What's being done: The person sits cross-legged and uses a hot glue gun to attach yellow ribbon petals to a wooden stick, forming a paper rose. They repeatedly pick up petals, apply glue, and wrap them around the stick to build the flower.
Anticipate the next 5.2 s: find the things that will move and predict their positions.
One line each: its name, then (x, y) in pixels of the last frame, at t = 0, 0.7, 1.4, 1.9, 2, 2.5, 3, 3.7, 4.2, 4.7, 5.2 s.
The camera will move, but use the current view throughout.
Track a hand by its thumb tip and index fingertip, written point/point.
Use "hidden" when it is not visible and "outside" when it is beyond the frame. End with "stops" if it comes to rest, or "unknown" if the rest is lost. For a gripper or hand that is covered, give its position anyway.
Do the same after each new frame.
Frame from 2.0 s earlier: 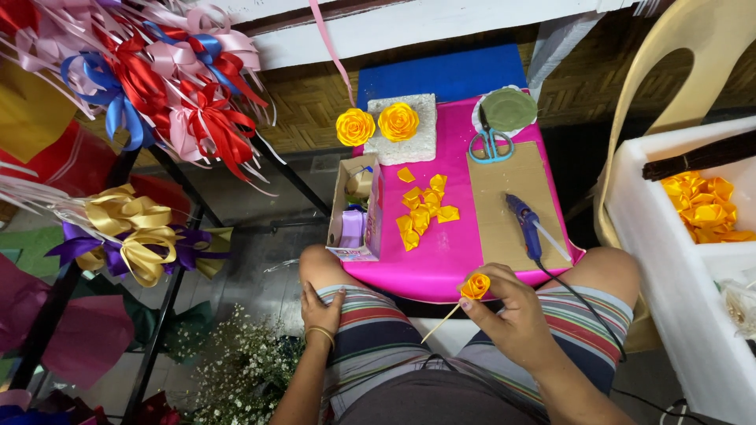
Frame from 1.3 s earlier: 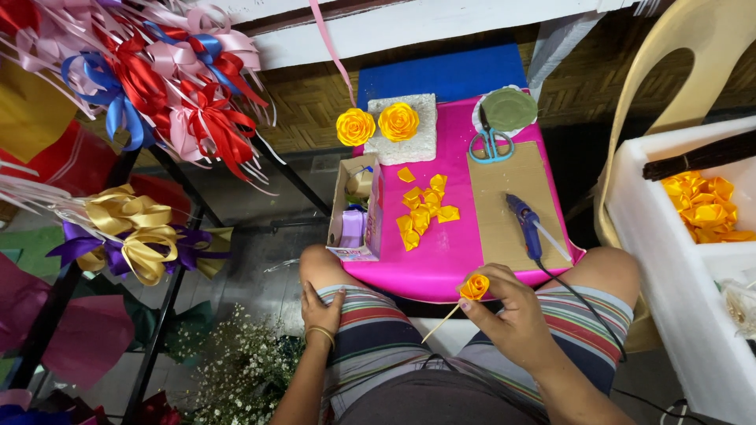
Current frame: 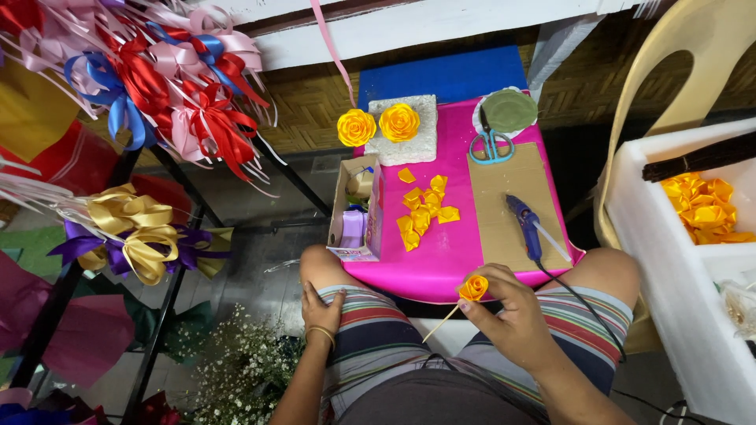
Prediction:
yellow ribbon rose on wooden stick: (474, 288) (472, 289) (472, 290) (473, 290) (467, 289) (426, 312) (412, 303) (411, 314) (330, 279) (361, 290) (388, 254)
yellow ribbon petal: (448, 215) (448, 215) (448, 215) (448, 215) (448, 215) (448, 215) (448, 215) (448, 215) (448, 215) (452, 216) (427, 265)
left hand: (342, 291)/(306, 280) (342, 291)/(306, 281) (342, 292)/(305, 281) (343, 289)/(314, 275) (361, 278)/(343, 256) (412, 318)/(416, 297) (388, 312)/(385, 295) (398, 335)/(392, 289) (338, 285)/(339, 280) (384, 299)/(381, 293) (405, 270)/(401, 260)
right hand: (461, 300)/(460, 297) (461, 301)/(460, 299) (460, 303)/(460, 300) (461, 301)/(465, 297) (454, 296)/(459, 296) (418, 318)/(421, 302) (411, 310)/(416, 301) (406, 320)/(414, 317) (436, 263)/(445, 264) (445, 224)/(458, 221) (448, 261)/(444, 243)

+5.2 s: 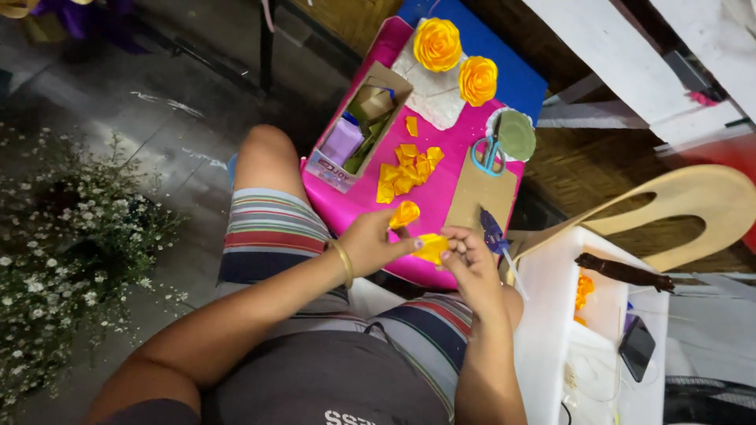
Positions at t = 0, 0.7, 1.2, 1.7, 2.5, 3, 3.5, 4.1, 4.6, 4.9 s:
yellow ribbon rose on wooden stick: (404, 214) (391, 219) (387, 218) (389, 222) (393, 230) (394, 234) (409, 247) (427, 263) (447, 262) (451, 257)
blue hot glue gun: (493, 234) (492, 235) (498, 301) (482, 302) (496, 297) (505, 294) (519, 237) (502, 242) stops
yellow ribbon petal: (431, 247) (426, 232) (434, 231) (438, 234) (437, 238) (438, 242) (442, 267) (446, 296) (474, 277) (472, 275)
left hand: (417, 242)/(412, 228) (410, 239)/(411, 229) (418, 237)/(423, 228) (422, 241)/(427, 230) (421, 247)/(426, 239) (422, 250)/(426, 242) (416, 268)/(424, 265) (431, 289)/(437, 283) (424, 272)/(434, 266) (425, 272)/(434, 256)
right hand: (446, 252)/(447, 232) (475, 238)/(481, 244) (485, 313)/(499, 289) (470, 313)/(479, 302) (485, 307)/(494, 293) (493, 305)/(503, 294) (514, 245)/(500, 250) (478, 284)/(449, 279) (492, 282)/(478, 288) (489, 280)/(469, 284)

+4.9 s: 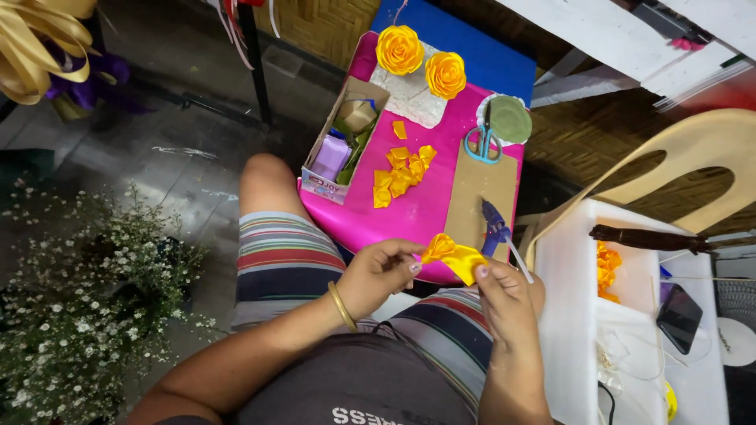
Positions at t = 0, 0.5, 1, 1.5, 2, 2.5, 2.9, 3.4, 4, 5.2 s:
yellow ribbon rose on wooden stick: (438, 248) (442, 256) (442, 255) (443, 253) (446, 255) (448, 255) (447, 257) (446, 257) (449, 266) (495, 248)
left hand: (415, 266)/(422, 249) (421, 275)/(428, 256) (422, 274)/(429, 259) (421, 270)/(426, 254) (425, 265)/(427, 249) (425, 266)/(430, 252) (427, 267)/(427, 256) (430, 273)/(431, 256) (431, 282)/(432, 269) (301, 267)/(273, 228)
right hand: (481, 265)/(463, 273) (469, 265)/(452, 270) (473, 266)/(453, 261) (465, 271)/(453, 278) (461, 274)/(449, 282) (456, 273)/(444, 280) (446, 278)/(437, 279) (440, 272)/(438, 275) (434, 281)/(433, 276) (481, 259)/(476, 258)

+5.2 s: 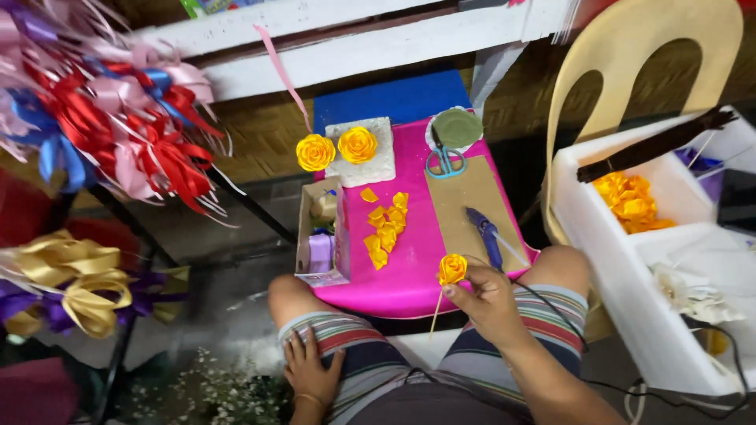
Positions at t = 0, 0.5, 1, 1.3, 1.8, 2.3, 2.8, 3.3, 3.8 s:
yellow ribbon rose on wooden stick: (452, 269) (486, 267) (489, 273) (489, 277) (491, 282) (486, 286) (484, 287) (481, 298) (484, 295)
left hand: (343, 351)/(309, 327) (340, 335)/(295, 319) (338, 337)/(294, 320) (337, 336)/(294, 320) (337, 335)/(294, 319) (337, 335)/(294, 319) (384, 315)/(384, 305) (465, 318)/(465, 312) (447, 317)/(447, 318)
right hand: (443, 285)/(443, 285) (475, 283)/(472, 279) (478, 288)/(475, 284) (477, 293)/(477, 294) (480, 296)/(482, 301) (475, 301)/(475, 302) (473, 304)/(473, 308) stops

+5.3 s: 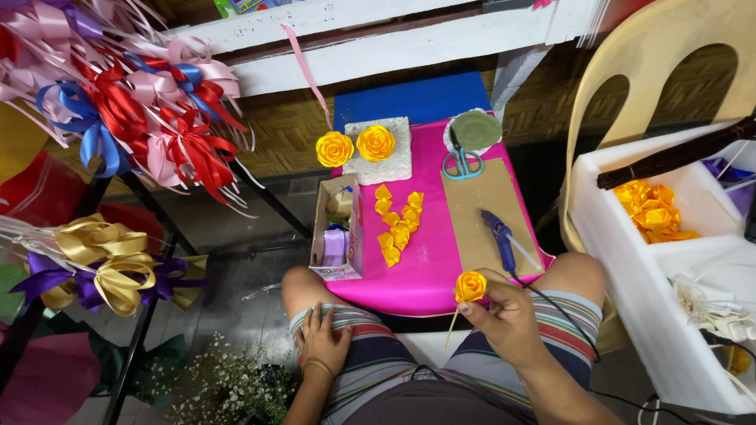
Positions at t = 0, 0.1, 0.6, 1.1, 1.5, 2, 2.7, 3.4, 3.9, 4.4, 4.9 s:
yellow ribbon rose on wooden stick: (470, 287) (470, 287) (470, 289) (454, 308) (412, 334) (404, 334) (384, 329) (395, 313) (401, 305) (425, 294) (433, 301)
yellow ribbon petal: (391, 256) (391, 256) (391, 256) (391, 256) (391, 256) (391, 256) (391, 256) (391, 261) (402, 268) (424, 276) (428, 276)
left hand: (350, 327)/(334, 308) (350, 327)/(335, 309) (350, 327)/(335, 309) (419, 326)/(416, 293) (401, 355)/(416, 324) (388, 347)/(389, 325) (335, 310)/(367, 310) (355, 288)/(395, 298) (366, 282)/(401, 291) (393, 267)/(424, 280) (405, 267)/(428, 276)
right hand: (459, 304)/(462, 304) (459, 302)/(461, 305) (458, 304)/(461, 305) (444, 324)/(441, 318) (412, 355)/(416, 346) (404, 341)/(406, 331) (408, 317)/(407, 315) (395, 259)/(386, 248) (403, 265)/(399, 261) (435, 273)/(421, 274) (441, 273)/(427, 273)

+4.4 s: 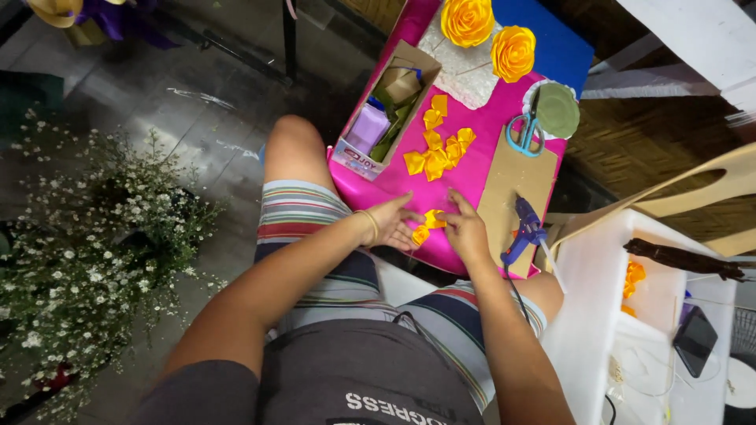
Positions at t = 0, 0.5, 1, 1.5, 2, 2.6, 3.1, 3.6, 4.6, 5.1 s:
blue hot glue gun: (528, 227) (528, 227) (530, 226) (525, 224) (471, 239) (465, 239) (473, 241) (480, 246) (529, 226) (529, 230)
left hand: (411, 190)/(424, 219) (420, 197)/(426, 215) (422, 200)/(428, 215) stops
right hand: (447, 223)/(435, 216) (450, 226)/(438, 217) (500, 248)/(496, 249) (513, 227)/(515, 238) (463, 248)/(472, 263) (457, 245)/(465, 260) (467, 251)/(476, 264) (473, 254)/(483, 269) (519, 241)/(535, 257) (440, 217)/(444, 214)

